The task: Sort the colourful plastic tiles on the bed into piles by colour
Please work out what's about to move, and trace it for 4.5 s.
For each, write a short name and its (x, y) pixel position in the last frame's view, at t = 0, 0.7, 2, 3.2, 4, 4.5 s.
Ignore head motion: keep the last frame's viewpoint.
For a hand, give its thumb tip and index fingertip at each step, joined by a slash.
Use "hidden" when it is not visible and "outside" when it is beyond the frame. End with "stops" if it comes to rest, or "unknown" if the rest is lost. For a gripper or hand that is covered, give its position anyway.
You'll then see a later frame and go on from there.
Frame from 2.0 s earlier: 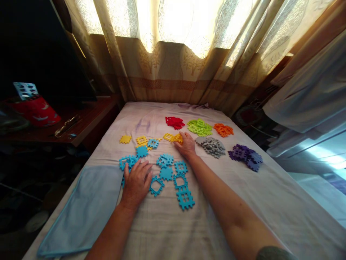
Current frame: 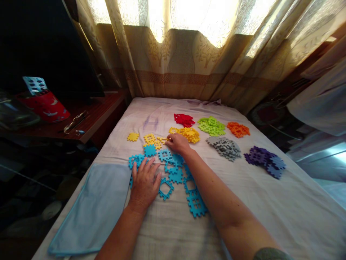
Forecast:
yellow cut-out tile: (163, 139) (178, 137) hidden hidden hidden hidden
yellow grid tile: (157, 144) (157, 144) (182, 137) hidden hidden hidden
yellow toothed tile: hidden hidden hidden (148, 147) (180, 134) hidden
right hand: (166, 142)/(167, 140) (178, 139)/(181, 140) (179, 143)/(187, 138) (152, 151)/(148, 145) (176, 135)/(177, 127) (151, 144)/(147, 135)

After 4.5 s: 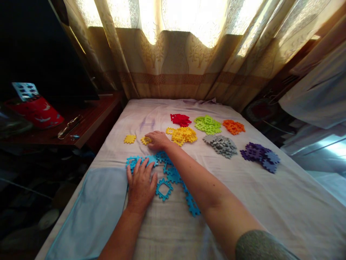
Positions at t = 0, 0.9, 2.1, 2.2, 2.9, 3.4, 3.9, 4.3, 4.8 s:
blue grid tile: hidden hidden hidden hidden (182, 154) (201, 166) (214, 163) (216, 164) hidden
blue grid tile: (193, 206) (193, 206) (199, 207) (192, 190) (182, 181) (182, 181) (182, 181) (181, 179) (215, 160)
left hand: (154, 172)/(155, 163) (148, 168)/(149, 162) (160, 172)/(148, 160) (162, 173)/(152, 161) (177, 186)/(177, 171) (174, 184)/(174, 175) (174, 183)/(174, 174) (173, 181)/(173, 174) (157, 171)/(158, 164)
right hand: (148, 145)/(144, 137) (136, 142)/(135, 133) (195, 220)/(186, 177) (185, 200)/(182, 169) (189, 161)/(181, 151) (199, 169)/(201, 167) (214, 164)/(213, 161) (179, 186)/(180, 174) (216, 164)/(219, 159)

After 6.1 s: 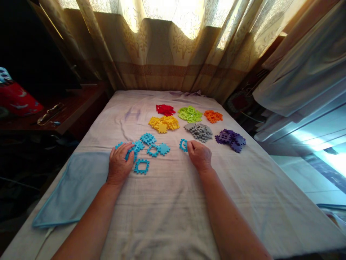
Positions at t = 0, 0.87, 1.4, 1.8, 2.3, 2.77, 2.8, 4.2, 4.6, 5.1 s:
solid blue tile: (163, 149) (161, 150) (193, 142) (196, 145) (196, 145) (196, 145) (196, 145) hidden hidden hidden
blue pentagon-hole tile: (153, 151) (153, 151) (153, 151) (153, 151) (153, 151) (159, 151) (160, 149) hidden hidden hidden
blue square frame tile: (142, 166) (142, 166) (142, 166) (142, 166) (142, 166) (151, 170) (151, 170) (155, 158) (184, 144) (191, 144)
left hand: (132, 152)/(135, 146) (133, 152)/(135, 147) (133, 152)/(135, 147) (133, 152)/(135, 147) (129, 150)/(128, 143) (147, 158)/(140, 143) (148, 160)/(141, 143) (124, 148)/(122, 140) stops
right hand: (188, 143)/(188, 148) (161, 157)/(163, 150) (192, 144)/(196, 138) (197, 144)/(200, 142) (156, 158)/(158, 148) (160, 155)/(161, 150) (161, 154)/(163, 149) (156, 165)/(156, 161) (190, 144)/(186, 146) (200, 142)/(196, 145)

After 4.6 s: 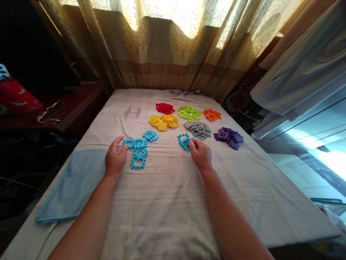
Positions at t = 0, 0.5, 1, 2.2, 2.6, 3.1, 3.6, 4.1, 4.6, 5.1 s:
blue grid tile: (151, 136) (151, 136) (150, 136) (201, 147) (200, 147) (200, 147) hidden hidden hidden hidden
blue cut-out tile: (140, 153) (140, 153) (140, 153) (140, 153) (140, 153) (151, 159) (196, 148) hidden hidden hidden
blue frame tile: hidden hidden hidden (150, 148) (150, 148) (150, 148) (150, 148) (150, 148) (153, 148) (193, 145)
blue grid tile: (129, 144) (129, 144) (129, 144) (135, 147) (139, 150) (144, 151) stops
left hand: (125, 145)/(123, 137) (124, 146)/(123, 137) (127, 147)/(128, 139) (127, 147)/(130, 141) (131, 148)/(134, 142) (135, 149)/(137, 143) stops
right hand: (189, 141)/(186, 143) (199, 139)/(196, 142) (155, 142)/(154, 135) (199, 150)/(205, 146) (177, 154)/(177, 150) (153, 164)/(155, 161) (199, 144)/(196, 144) (188, 146)/(185, 146) (152, 153)/(154, 146) (190, 147)/(196, 138)

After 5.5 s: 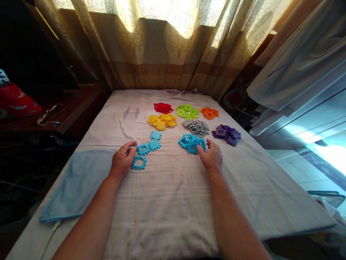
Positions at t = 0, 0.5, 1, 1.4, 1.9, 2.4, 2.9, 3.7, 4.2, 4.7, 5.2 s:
solid blue tile: (154, 145) (154, 145) (155, 145) (177, 144) (184, 145) (184, 145) hidden hidden hidden hidden hidden
solid blue tile: (156, 136) (156, 136) (156, 136) (156, 136) (156, 136) (154, 135) (167, 135) (184, 142) (186, 144) hidden hidden
blue grid tile: (143, 149) (143, 149) (143, 149) (143, 149) (143, 149) (143, 149) (143, 149) (143, 149) (144, 150) (192, 141) hidden
right hand: (199, 146)/(206, 140) (171, 147)/(170, 140) (155, 150)/(157, 145) (178, 150)/(179, 140) (182, 149)/(183, 142) (155, 140)/(157, 135) (167, 139)/(171, 133) (179, 143)/(179, 141) (147, 156)/(145, 147) (191, 141)/(195, 135) (182, 145)/(180, 141)

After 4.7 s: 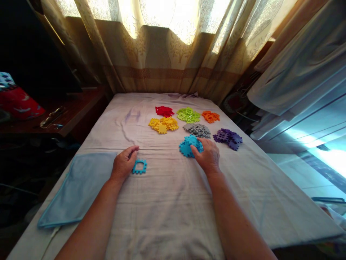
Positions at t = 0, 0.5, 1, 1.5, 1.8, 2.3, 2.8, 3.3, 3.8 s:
blue arch-hole tile: (139, 167) (139, 167) (139, 168) (193, 145) hidden hidden hidden hidden hidden
pile of blue tiles: hidden hidden hidden hidden (192, 148) (173, 146) (153, 147) (153, 143) (152, 142)
pile of purple tiles: (228, 138) (228, 138) (228, 138) (228, 138) (228, 138) (228, 138) (237, 139) (209, 134) (179, 139)
pile of grey tiles: (197, 130) (197, 130) (197, 130) (197, 130) (197, 130) (197, 130) (197, 130) (192, 132) (162, 130)
left hand: (135, 152)/(138, 148) (134, 152)/(137, 147) (133, 151)/(136, 146) (134, 151)/(136, 146) (132, 151)/(135, 147) (137, 152)/(139, 146) (157, 159)/(152, 142) (155, 151)/(148, 135) (148, 146)/(143, 134)
right hand: (192, 145)/(196, 139) (183, 149)/(182, 145) (139, 176)/(139, 165) (189, 148)/(192, 141) (200, 145)/(201, 141) (179, 138)/(180, 135) (214, 126)/(212, 124) (208, 124)/(205, 124) (186, 111)/(182, 110)

